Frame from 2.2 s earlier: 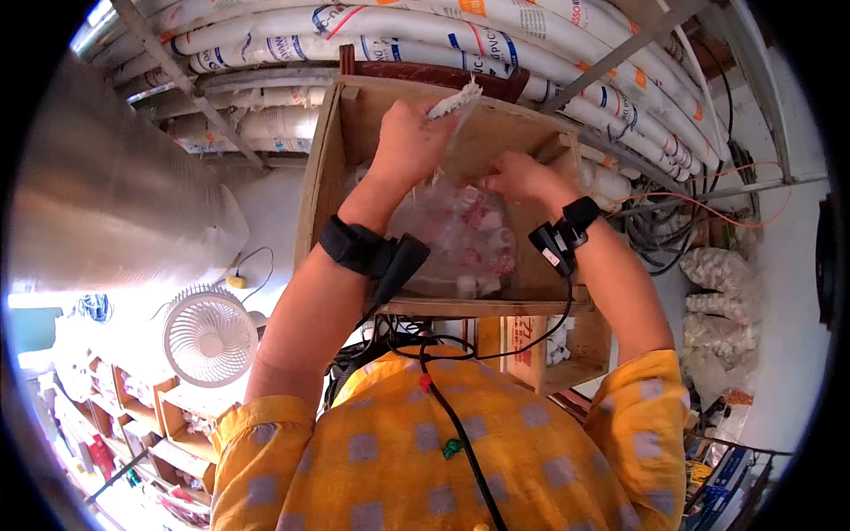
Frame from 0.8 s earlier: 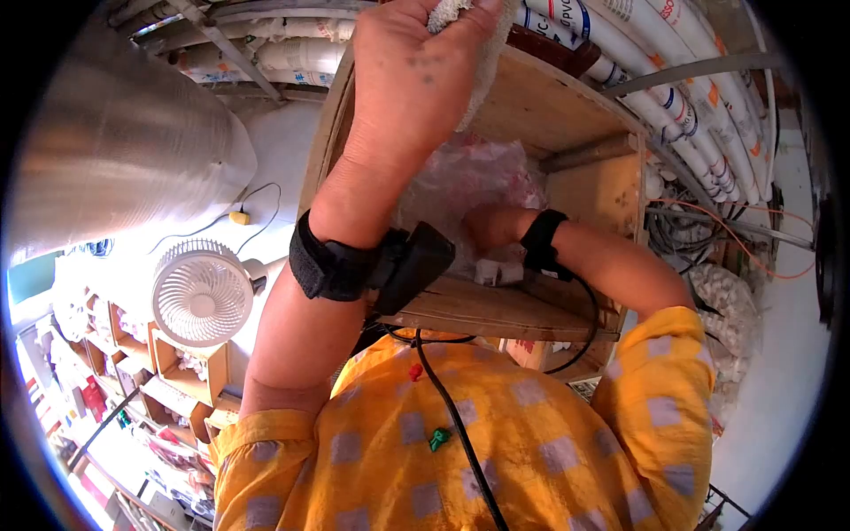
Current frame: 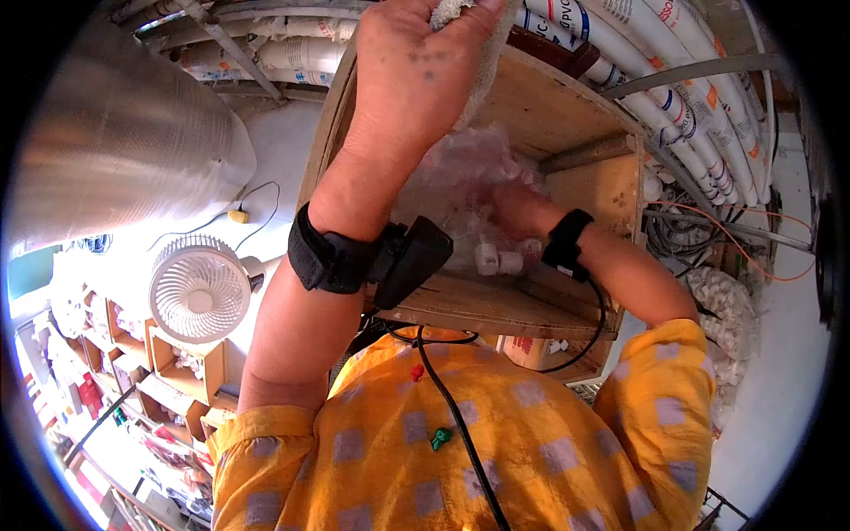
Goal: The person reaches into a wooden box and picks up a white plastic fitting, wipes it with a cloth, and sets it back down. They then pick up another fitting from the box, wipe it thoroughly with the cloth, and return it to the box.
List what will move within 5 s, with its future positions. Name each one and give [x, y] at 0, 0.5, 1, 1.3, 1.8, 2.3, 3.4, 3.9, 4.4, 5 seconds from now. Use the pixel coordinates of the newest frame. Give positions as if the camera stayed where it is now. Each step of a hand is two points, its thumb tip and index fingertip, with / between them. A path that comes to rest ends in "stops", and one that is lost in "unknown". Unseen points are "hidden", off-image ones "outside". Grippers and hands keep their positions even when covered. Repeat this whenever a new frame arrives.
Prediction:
off-white cloth: [481, 46] [475, 46] [484, 40] [484, 56] [485, 47] [490, 36] [492, 37] [499, 24] [557, 101] [621, 240]
white plastic pipe fitting: hidden hidden hidden hidden hidden hidden hidden hidden [640, 246] [581, 256]
clear plastic bag of fittings: [467, 199] [454, 206] [499, 193] [477, 210] [462, 203] [467, 203] [468, 202] [470, 196] [480, 234] [480, 234]
left hand: outside/[500, 35] outside/[487, 21] outside/[499, 10] [485, 1]/outside [495, 2]/[495, 33] outside/[505, 31] [501, 9]/[494, 15] [502, 12]/[483, 36] [550, 52]/[571, 78] [607, 230]/[615, 212]
right hand: [491, 224]/[480, 204] [483, 165]/[472, 140] [477, 127]/[480, 128] [490, 161]/[477, 171] [494, 236]/[504, 234] [494, 238]/[500, 235] [492, 235]/[494, 233] [492, 233]/[490, 222] [631, 287]/[648, 222] [596, 301]/[646, 269]

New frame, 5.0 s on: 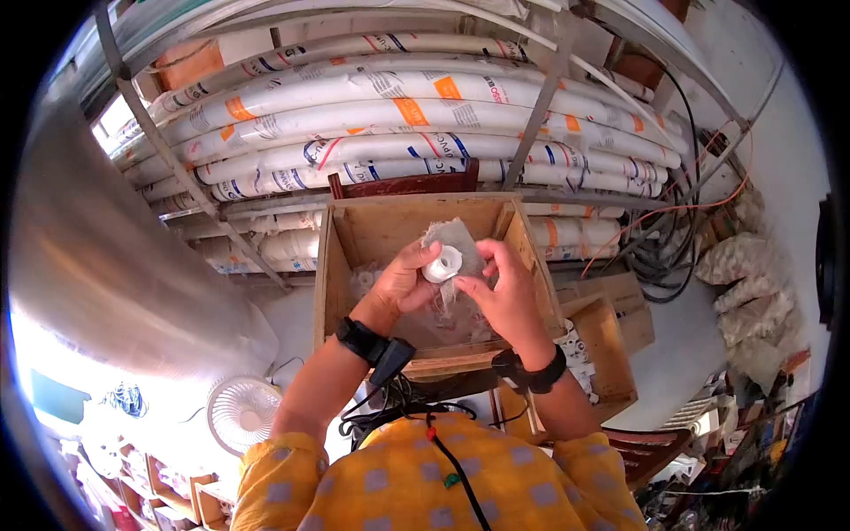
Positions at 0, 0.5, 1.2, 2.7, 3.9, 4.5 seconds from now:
off-white cloth: [460, 244] [462, 254] [510, 269] [459, 258] [476, 248] [461, 262]
white plastic pipe fitting: [444, 263] [447, 277] [450, 273] [441, 251] [460, 250] [449, 277]
left hand: [436, 240]/[457, 236] [452, 267]/[466, 247] [446, 257]/[461, 226] [451, 237]/[460, 244] [469, 256]/[472, 246] [446, 262]/[454, 270]
right hand: [462, 278]/[480, 247] [481, 282]/[483, 277] [561, 247]/[544, 235] [460, 264]/[457, 252] [488, 245]/[476, 236] [470, 259]/[463, 255]

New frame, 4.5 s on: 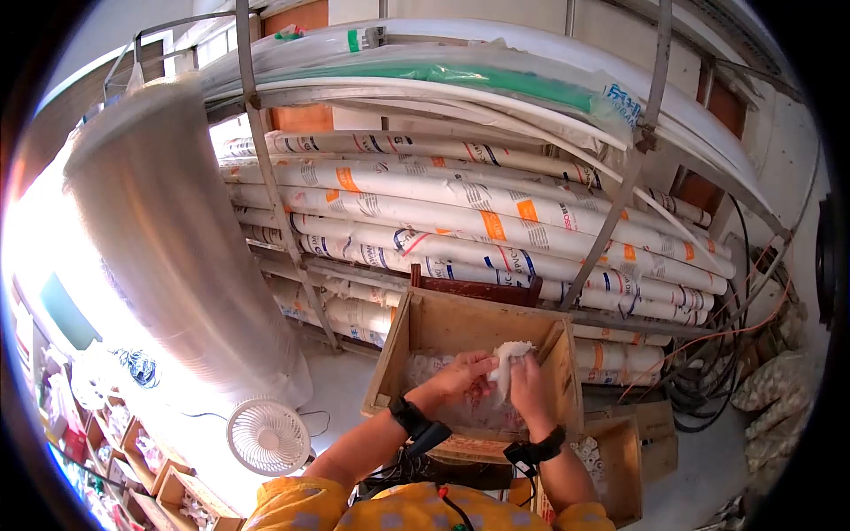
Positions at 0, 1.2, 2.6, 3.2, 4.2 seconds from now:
left hand: [495, 358]/[499, 367] [498, 367]/[503, 358] stops

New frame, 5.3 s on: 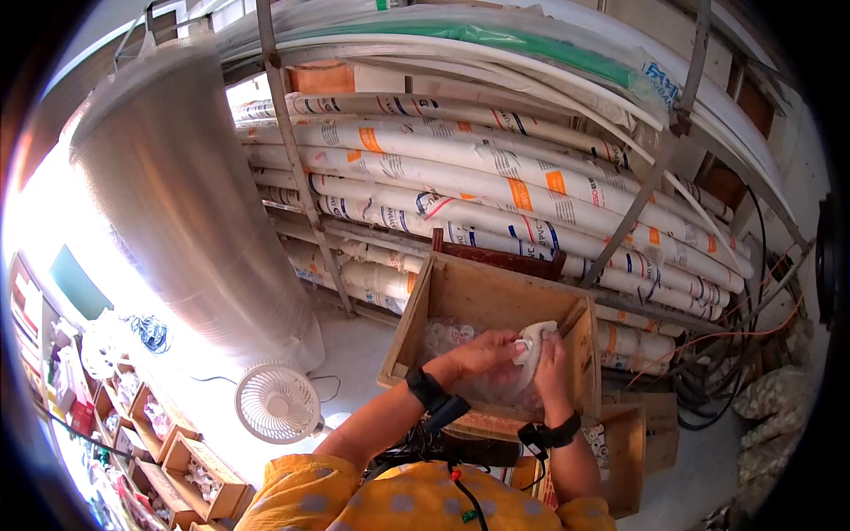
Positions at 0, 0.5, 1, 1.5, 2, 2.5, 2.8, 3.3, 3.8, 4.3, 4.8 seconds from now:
left hand: [523, 347]/[527, 350] [521, 352]/[525, 345] [525, 354]/[527, 351] [522, 354]/[523, 350] [521, 347]/[523, 350] [520, 358]/[523, 349] [520, 355]/[527, 342] [519, 357]/[524, 341] [516, 350]/[525, 331] [512, 345]/[518, 339] [516, 348]/[527, 342]
right hand: [546, 335]/[538, 337] [533, 336]/[531, 334] [544, 335]/[535, 334] [537, 337]/[533, 331] [539, 334]/[537, 333] [537, 338]/[533, 334] [542, 336]/[537, 333] [542, 334]/[534, 333] [535, 335]/[531, 330] [537, 335]/[530, 336] [533, 349]/[528, 341]

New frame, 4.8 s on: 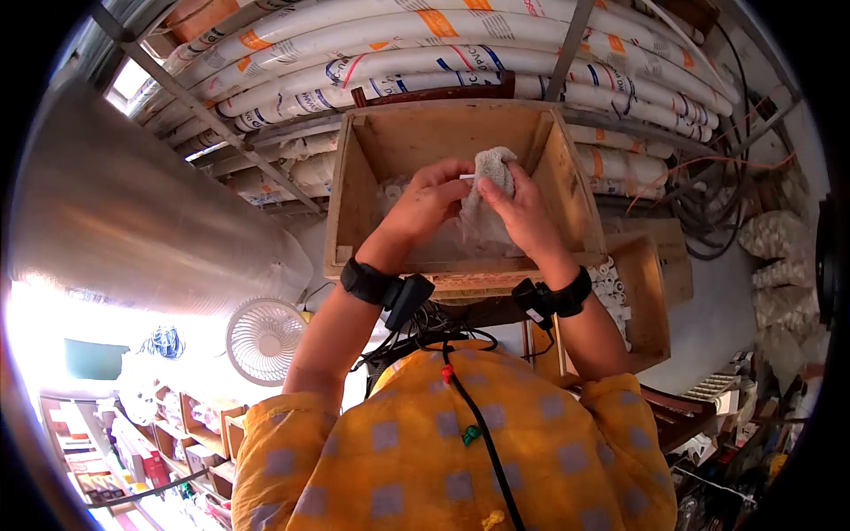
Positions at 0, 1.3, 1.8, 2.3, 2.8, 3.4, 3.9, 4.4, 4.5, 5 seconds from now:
off-white cloth: [490, 175] [490, 187] [490, 190] [485, 192] [497, 188] [496, 186] [493, 184] [486, 183] [482, 184] [493, 191]
white plastic pipe fitting: [467, 179] [466, 207] [466, 206] [464, 203] [473, 209] [474, 211] [471, 201] [466, 202] [466, 203] [473, 214]
left hand: [468, 182]/[482, 172] [465, 212]/[473, 195] [466, 209]/[473, 194] [453, 197]/[470, 193] [472, 211]/[481, 198] [477, 214]/[486, 201] [468, 212]/[486, 203] [462, 204]/[483, 200] [459, 205]/[480, 199] [472, 218]/[489, 210]
right hand: [486, 178]/[481, 170] [491, 195]/[488, 188] [487, 199]/[483, 184] [467, 219]/[483, 181] [492, 198]/[487, 187] [489, 199]/[489, 182] [481, 203]/[483, 184] [480, 208]/[479, 187] [475, 211]/[476, 188] [489, 199]/[488, 194]

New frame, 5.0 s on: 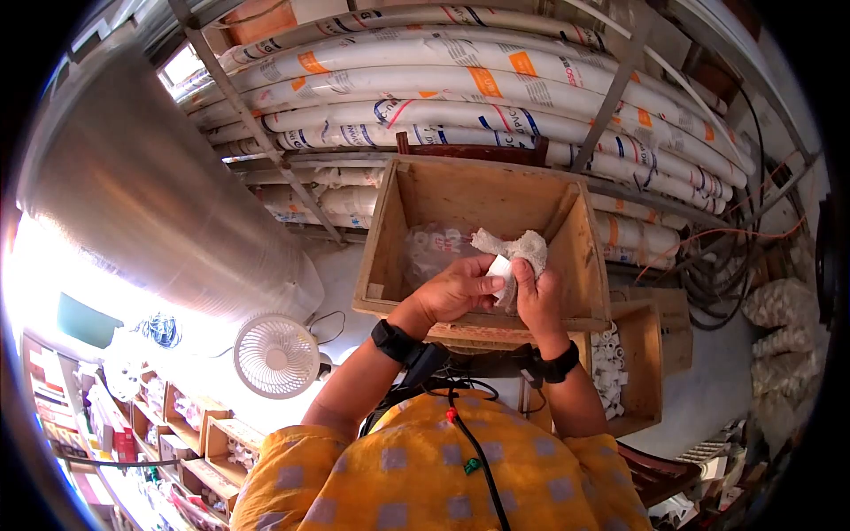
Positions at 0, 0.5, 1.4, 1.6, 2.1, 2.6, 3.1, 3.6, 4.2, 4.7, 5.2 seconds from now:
white plastic pipe fitting: [499, 272] [495, 269] [488, 280] [486, 277] [492, 291] [486, 278] [521, 311] [491, 257] [493, 258] [495, 255] [500, 263]
left hand: [499, 276]/[513, 270] [494, 269]/[511, 267] [485, 257]/[506, 257] [486, 263]/[507, 260] [495, 288]/[519, 262] [490, 267]/[507, 261] [530, 309]/[555, 273] [490, 253]/[503, 245] [493, 265]/[499, 249] [484, 253]/[498, 244] [493, 265]/[507, 251]
right hand: [516, 261]/[514, 255] [506, 269]/[511, 255] [523, 258]/[507, 250] [528, 251]/[514, 242] [529, 246]/[507, 256] [522, 263]/[512, 242] [525, 276]/[517, 250] [504, 267]/[503, 247] [513, 257]/[507, 240] [503, 265]/[505, 239] [519, 258]/[513, 243]

